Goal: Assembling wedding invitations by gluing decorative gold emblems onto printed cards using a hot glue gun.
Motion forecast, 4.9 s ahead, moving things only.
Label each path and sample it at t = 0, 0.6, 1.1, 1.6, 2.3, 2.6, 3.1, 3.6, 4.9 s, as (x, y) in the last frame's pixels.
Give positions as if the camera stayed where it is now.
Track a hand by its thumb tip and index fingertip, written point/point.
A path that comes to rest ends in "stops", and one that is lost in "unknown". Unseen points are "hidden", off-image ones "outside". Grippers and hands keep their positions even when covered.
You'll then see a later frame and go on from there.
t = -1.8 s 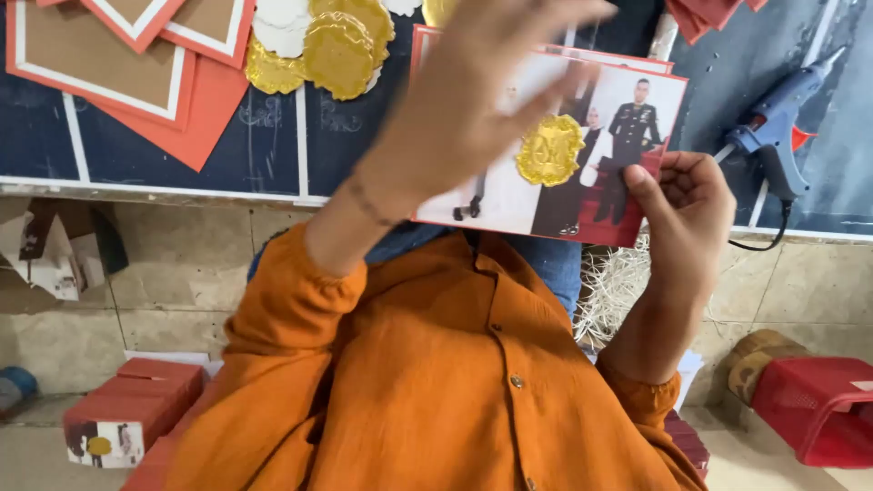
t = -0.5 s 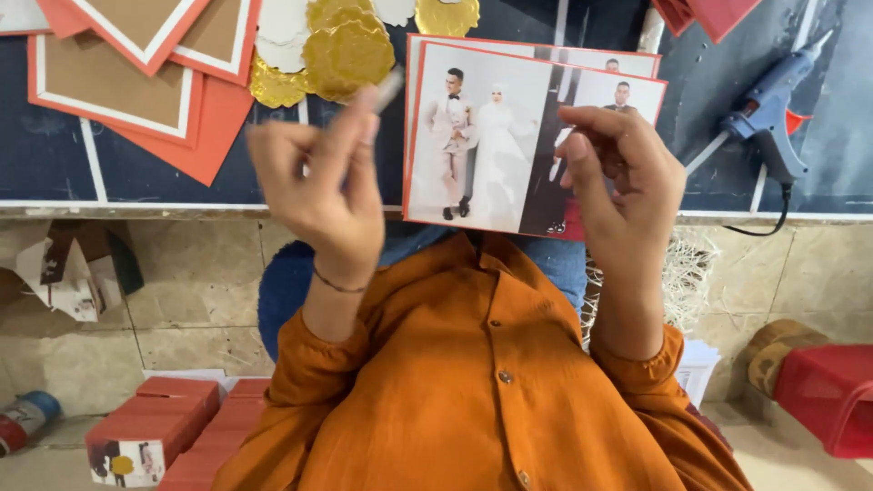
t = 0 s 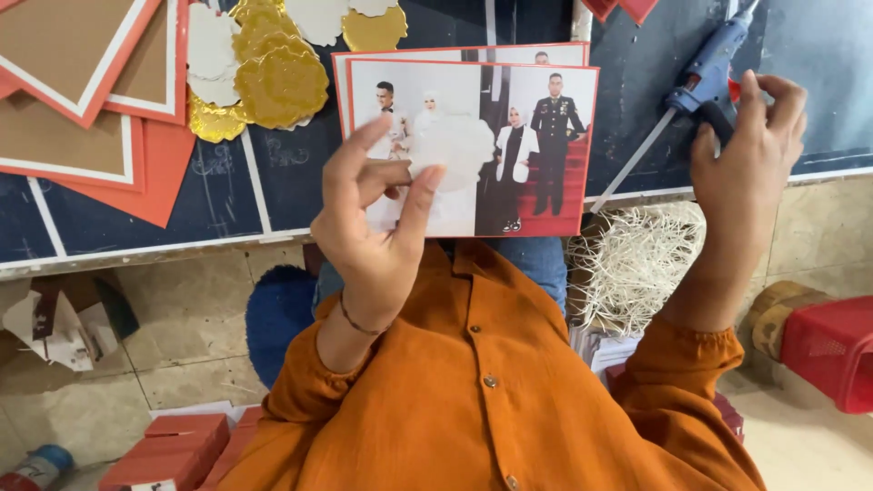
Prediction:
blue hot glue gun: (709, 76) (690, 205) (613, 232) (609, 237) (664, 149) (725, 65) (694, 76) stops
gold emblem with white back: (452, 150) (484, 165) (483, 173) (458, 163) (456, 151) (460, 139) (472, 143) (497, 141) (477, 153)
left hand: (434, 168)/(380, 127) (476, 190)/(446, 193) (476, 197)/(449, 191) (450, 191)/(421, 187) (449, 177)/(420, 173) (434, 168)/(442, 156) (461, 174)/(452, 175) (452, 147)/(444, 141) (448, 152)/(434, 166)
right hand: (712, 132)/(746, 79) (665, 240)/(693, 174) (575, 246)/(607, 231) (574, 250)/(604, 240) (640, 159)/(675, 173) (719, 124)/(737, 79) (466, 175)/(484, 167) (521, 153)/(520, 155) (500, 159)/(517, 180)

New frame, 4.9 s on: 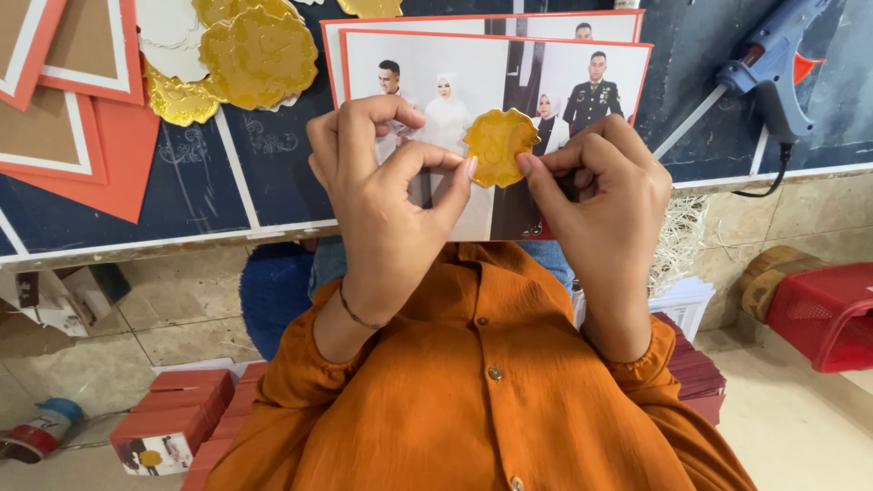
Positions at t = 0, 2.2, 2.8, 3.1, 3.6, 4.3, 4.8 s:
blue hot glue gun: (771, 57) (771, 57) (771, 57) (771, 57) (799, 45) (640, 254) (612, 262)
red-bordered wedding photo card: (494, 139) (530, 149) outside hidden hidden hidden hidden
gold emblem with white back: (501, 147) (541, 141) hidden hidden hidden hidden hidden
gold emblem with white back: (259, 57) (252, 68) (214, 97) (216, 121) (474, 170) (511, 200) (476, 177)
left hand: (467, 148)/(452, 166) (266, 37)/(241, 11) (275, 114)/(196, 63) (176, 135)/(223, 109) (462, 175)/(440, 164) (494, 206)/(478, 194) (460, 188)/(439, 179)
right hand: (525, 151)/(544, 177) (637, 161)/(643, 160) unknown

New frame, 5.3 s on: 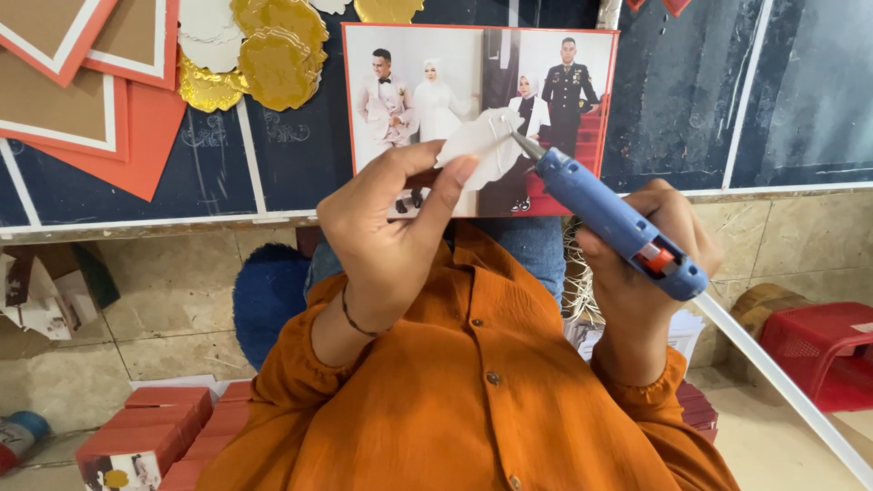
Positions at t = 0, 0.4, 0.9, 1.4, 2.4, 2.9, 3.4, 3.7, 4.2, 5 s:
blue hot glue gun: (617, 221) (707, 142) (716, 73) stops
gold emblem with white back: (480, 147) (472, 132) (462, 121) (490, 121) (488, 126) stops
left hand: (465, 165)/(444, 155) (451, 150)/(441, 134) (447, 141)/(429, 139) (476, 150)/(470, 138) (461, 134)/(440, 153) (459, 130)/(437, 154) (459, 133)/(436, 155) (465, 143)/(416, 141) (598, 112)/(591, 2) (435, 22)/outside
right hand: (580, 237)/(619, 225) (678, 166)/(716, 164) (709, 106)/(750, 62) (521, 130)/(531, 137) (508, 132)/(540, 117) (507, 128)/(506, 125) (514, 126)/(488, 100) (515, 135)/(486, 100) (647, 132)/(669, 84) (575, 144)/(605, 133)

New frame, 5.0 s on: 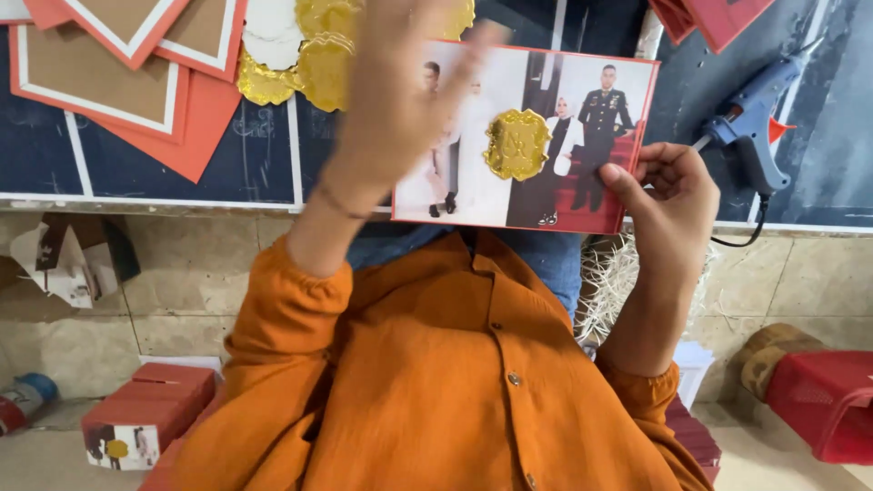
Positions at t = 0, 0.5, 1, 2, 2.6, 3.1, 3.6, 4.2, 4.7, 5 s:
blue hot glue gun: (753, 112) (753, 112) (753, 112) (753, 112) (826, 151) (643, 240) (620, 243) (628, 233) (734, 239) (651, 247)
red-bordered wedding photo card: (521, 139) (575, 147) (723, 7) hidden hidden hidden hidden hidden hidden hidden
gold emblem with white back: (517, 145) (584, 158) hidden hidden hidden hidden hidden hidden hidden hidden
gold emblem with white back: (330, 71) (328, 67) (294, 72) (566, 157) (543, 151) (542, 159) (522, 143) (519, 143) (527, 144) (535, 156)
left hand: (491, 42)/outside (345, 79)/(289, 55) (275, 72)/(275, 83) (535, 167)/(524, 160) (512, 165)/(503, 157) (517, 176)/(506, 168) (497, 166)/(482, 154) (494, 164)/(479, 153) (502, 165)/(488, 155) (509, 176)/(495, 167)
right hand: (605, 166)/(636, 158) (687, 170)/(685, 179) unknown

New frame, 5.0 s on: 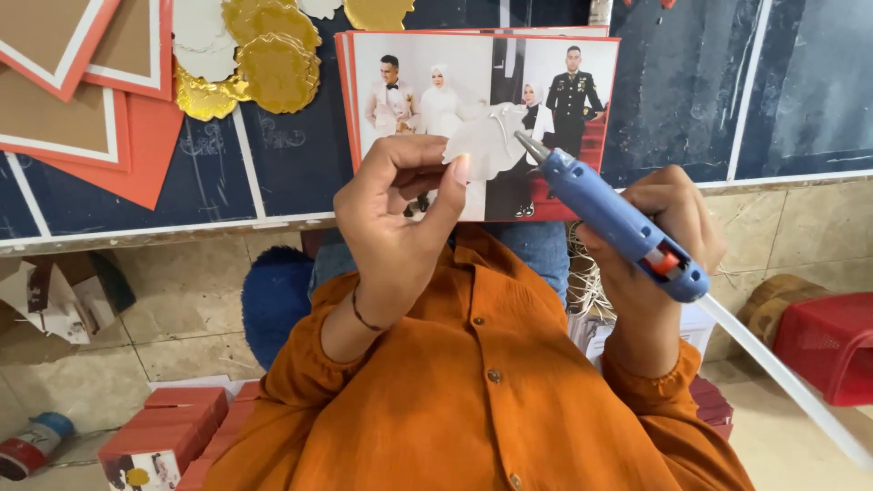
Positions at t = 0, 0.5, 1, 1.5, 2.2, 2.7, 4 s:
blue hot glue gun: (621, 221) (620, 216) (687, 184) (759, 65) (751, 69) stops
gold emblem with white back: (486, 140) (491, 144) (463, 128) (442, 123) (503, 105) (498, 120) (491, 123)
left hand: (461, 165)/(448, 156) (465, 167)/(450, 160) (435, 152)/(418, 143) (428, 149)/(409, 143) (449, 132)/(442, 120) (464, 130)/(456, 143) (460, 135)/(445, 157)
right hand: (585, 226)/(626, 210) (583, 219)/(630, 213) (645, 180)/(685, 192) (747, 109)/(782, 69) (537, 132)/(542, 139) (531, 142)/(538, 151) (521, 148)/(536, 166)

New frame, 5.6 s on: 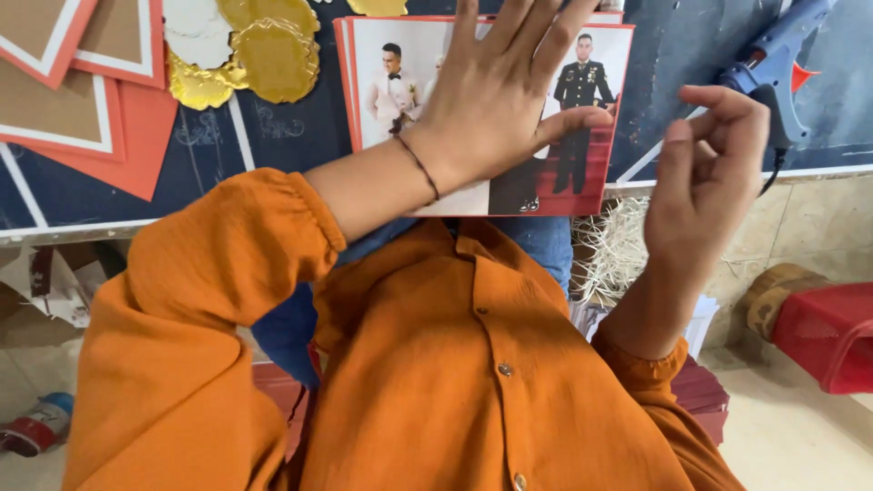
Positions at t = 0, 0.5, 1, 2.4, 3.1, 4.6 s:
red-bordered wedding photo card: (491, 117) (491, 117) (491, 117) (494, 142) (501, 136) outside
left hand: (620, 127)/outside (620, 143)/(614, 0) (450, 66)/outside (539, 252)/(544, 167) (526, 292)/(533, 233) (302, 80)/(232, 57)
right hand: (690, 124)/(688, 101) (666, 48)/(657, 8) outside (544, 186)/(561, 125) (572, 198)/(619, 182) outside

